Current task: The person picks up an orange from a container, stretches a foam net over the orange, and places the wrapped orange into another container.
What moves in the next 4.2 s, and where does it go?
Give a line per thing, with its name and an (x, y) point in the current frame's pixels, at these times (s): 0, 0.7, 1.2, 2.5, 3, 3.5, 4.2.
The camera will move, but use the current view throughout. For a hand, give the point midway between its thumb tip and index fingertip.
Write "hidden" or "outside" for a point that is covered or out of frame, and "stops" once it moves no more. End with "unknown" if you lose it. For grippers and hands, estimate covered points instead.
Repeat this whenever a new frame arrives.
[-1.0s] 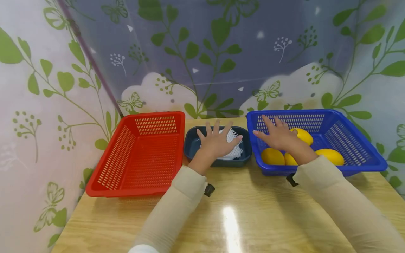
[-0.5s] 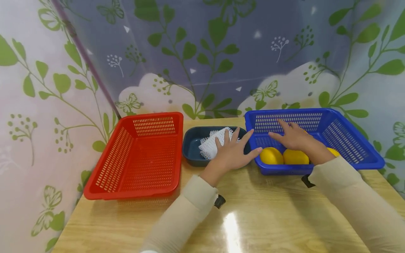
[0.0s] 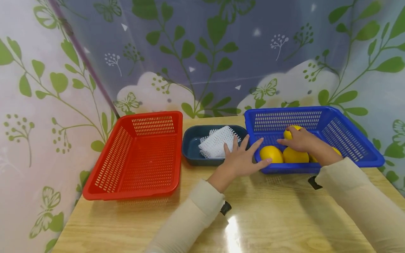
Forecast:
yellow citrus fruit (orange): (296, 156) (296, 156) (294, 155) (293, 144) (285, 139) (263, 143) (237, 157)
right hand: (279, 135) (282, 146) (281, 153) (283, 141) (276, 138) (256, 145) (233, 161)

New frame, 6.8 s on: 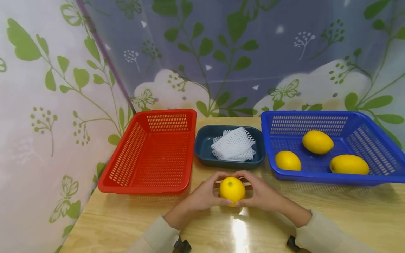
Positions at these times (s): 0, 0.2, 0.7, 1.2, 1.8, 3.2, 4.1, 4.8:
white foam net sleeve: (233, 143) (233, 143) (233, 143) (233, 143) (231, 144) (231, 144) (221, 132) (218, 140)
left hand: (230, 185) (230, 184) (229, 186) (230, 189) (231, 190) (232, 191) (228, 181) (219, 168)
right hand: (231, 186) (231, 186) (233, 164) (234, 126) (238, 127) (241, 132) (235, 121) (242, 132)

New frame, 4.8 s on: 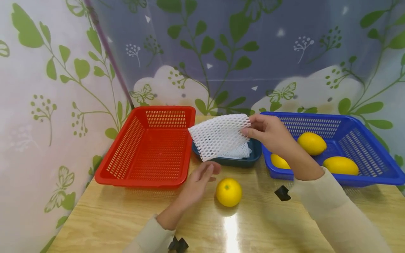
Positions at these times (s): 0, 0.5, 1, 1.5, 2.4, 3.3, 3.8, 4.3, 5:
white foam net sleeve: (219, 136) (216, 155) (221, 162) (237, 169) (230, 179) (230, 194) (230, 195) (230, 194) (231, 187)
right hand: (240, 130) (230, 149) (227, 155) (227, 158) (240, 174) (244, 190) (240, 187) (238, 181) (238, 176)

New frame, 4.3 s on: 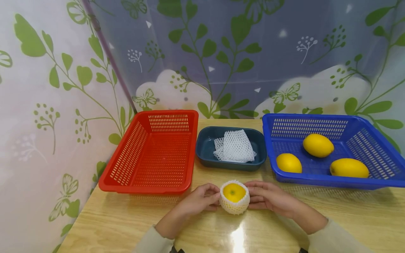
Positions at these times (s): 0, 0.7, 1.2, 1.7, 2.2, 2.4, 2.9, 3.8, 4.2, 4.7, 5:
yellow citrus fruit (orange): (235, 196) (237, 190) (240, 170) (239, 152) (239, 150) (239, 150) (238, 150) (243, 146) (240, 150) (238, 150) (237, 148)
white foam net sleeve: (235, 199) (236, 192) (240, 167) (239, 147) (239, 144) (240, 144) (240, 146) (243, 147) (240, 149) (239, 150) (237, 147)
left hand: (220, 190) (222, 182) (227, 162) (226, 146) (226, 142) (226, 142) (225, 140) (227, 142) (224, 140) stops
right hand: (243, 185) (243, 180) (247, 158) (245, 142) (245, 139) stops

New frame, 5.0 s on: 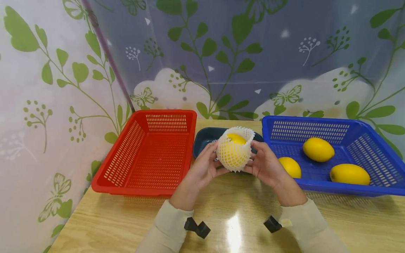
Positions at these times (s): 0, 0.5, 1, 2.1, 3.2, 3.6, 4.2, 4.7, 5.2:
yellow citrus fruit (orange): (234, 150) (235, 149) (232, 151) (237, 151) (233, 150) (235, 148) (238, 149) (238, 152) (239, 157)
white foam net sleeve: (235, 150) (235, 150) (233, 151) (236, 151) (234, 150) (235, 148) (239, 151) (239, 152) (239, 159)
left hand: (220, 142) (220, 144) (219, 139) (221, 143) (217, 140) (219, 140) (223, 145) (222, 148) (224, 153)
right hand: (246, 141) (244, 141) (243, 143) (243, 140) (242, 143) (243, 141) (251, 138) (244, 147) (246, 149)

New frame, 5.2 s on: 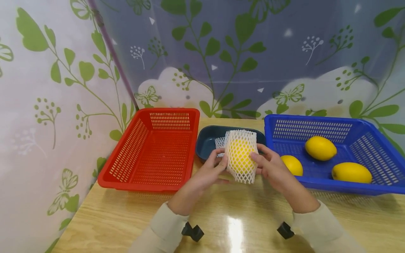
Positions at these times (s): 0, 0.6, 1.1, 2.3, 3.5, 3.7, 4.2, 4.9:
yellow citrus fruit (orange): (241, 155) (236, 161) (235, 165) (235, 167) (184, 133) (173, 126) (164, 127) (163, 132)
white foam net sleeve: (241, 157) (236, 162) (236, 166) (235, 168) (184, 133) (173, 126) (164, 127) (162, 134)
left hand: (227, 151) (226, 150) (228, 154) (227, 157) (184, 124) (173, 118) (167, 121) (167, 125)
right hand: (248, 147) (243, 153) (241, 157) (241, 158) (208, 153) (193, 158) (181, 171) (182, 170)

